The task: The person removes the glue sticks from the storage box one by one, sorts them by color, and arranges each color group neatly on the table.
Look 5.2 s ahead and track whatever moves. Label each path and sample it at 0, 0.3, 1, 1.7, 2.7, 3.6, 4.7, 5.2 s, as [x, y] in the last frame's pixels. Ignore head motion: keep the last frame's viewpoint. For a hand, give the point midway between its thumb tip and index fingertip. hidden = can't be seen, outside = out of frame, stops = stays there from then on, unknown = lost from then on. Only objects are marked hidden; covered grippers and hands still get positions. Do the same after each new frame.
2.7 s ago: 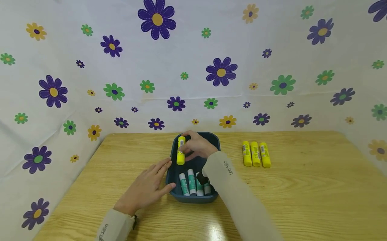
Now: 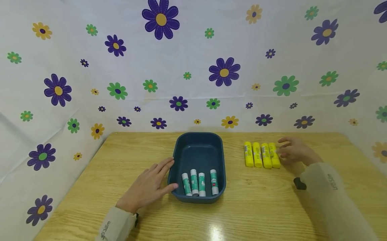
green and white glue stick: [202, 184] [202, 184] [202, 184] [202, 184] [202, 184] [197, 185] [198, 174] [215, 161]
right hand: [277, 146] [279, 145] [282, 143] [239, 130] [200, 155] [194, 177] [197, 166] [214, 153]

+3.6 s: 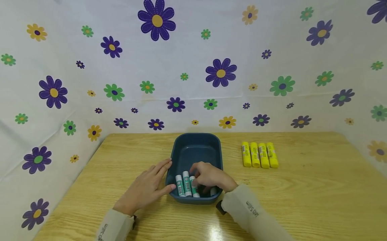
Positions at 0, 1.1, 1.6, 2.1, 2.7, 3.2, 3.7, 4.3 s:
green and white glue stick: [194, 187] [196, 175] [212, 162] [228, 161] [244, 172] [251, 182] stops
right hand: [192, 178] [195, 167] [212, 153] [227, 152] [241, 164] [248, 173] [247, 175] [249, 172]

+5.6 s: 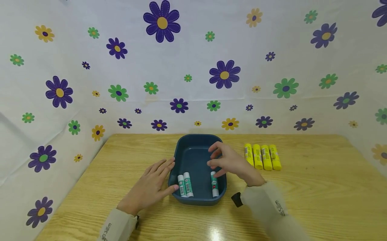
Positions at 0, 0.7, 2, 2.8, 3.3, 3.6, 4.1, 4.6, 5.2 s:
green and white glue stick: [188, 184] [188, 184] [189, 186] [196, 176] [212, 168] [222, 166] [239, 167] [252, 173] [263, 182]
right hand: [208, 157] [193, 170] [187, 180] [194, 168] [210, 160] [219, 158] [235, 157] [248, 164] [258, 173]

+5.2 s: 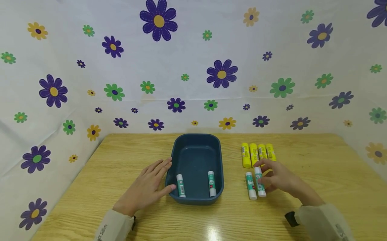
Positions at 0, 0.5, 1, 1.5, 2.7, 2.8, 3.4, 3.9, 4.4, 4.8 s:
green and white glue stick: [181, 185] [181, 185] [181, 185] [181, 185] [181, 185] [181, 185] [181, 185] [180, 186] [182, 186] [186, 179]
right hand: [255, 172] [256, 176] [255, 176] [257, 169] [200, 161] [197, 164] [186, 174] [181, 180] [181, 180] [185, 171]

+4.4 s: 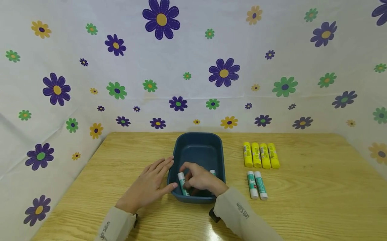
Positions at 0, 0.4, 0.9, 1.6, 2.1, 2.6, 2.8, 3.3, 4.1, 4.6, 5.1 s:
green and white glue stick: [183, 184] [188, 178] [202, 168] [227, 164] [243, 165] [258, 169] [263, 170] [272, 180] [269, 185] stops
right hand: [182, 178] [187, 170] [201, 159] [224, 155] [240, 156] [255, 161] [260, 162] [269, 170] [266, 174] [266, 162] [235, 147]

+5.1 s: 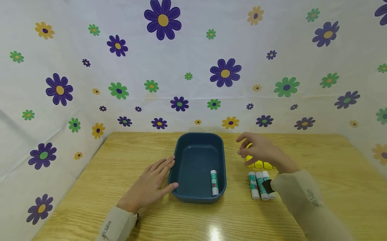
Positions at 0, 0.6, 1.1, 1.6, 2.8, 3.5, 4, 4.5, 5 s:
green and white glue stick: [214, 183] [214, 183] [214, 183] [208, 186] [195, 195] [197, 182] [203, 168] [211, 163] [225, 160]
right hand: [236, 147] [206, 150] [201, 159] [198, 164] [196, 189] [193, 177] [200, 162] [208, 157] [222, 152]

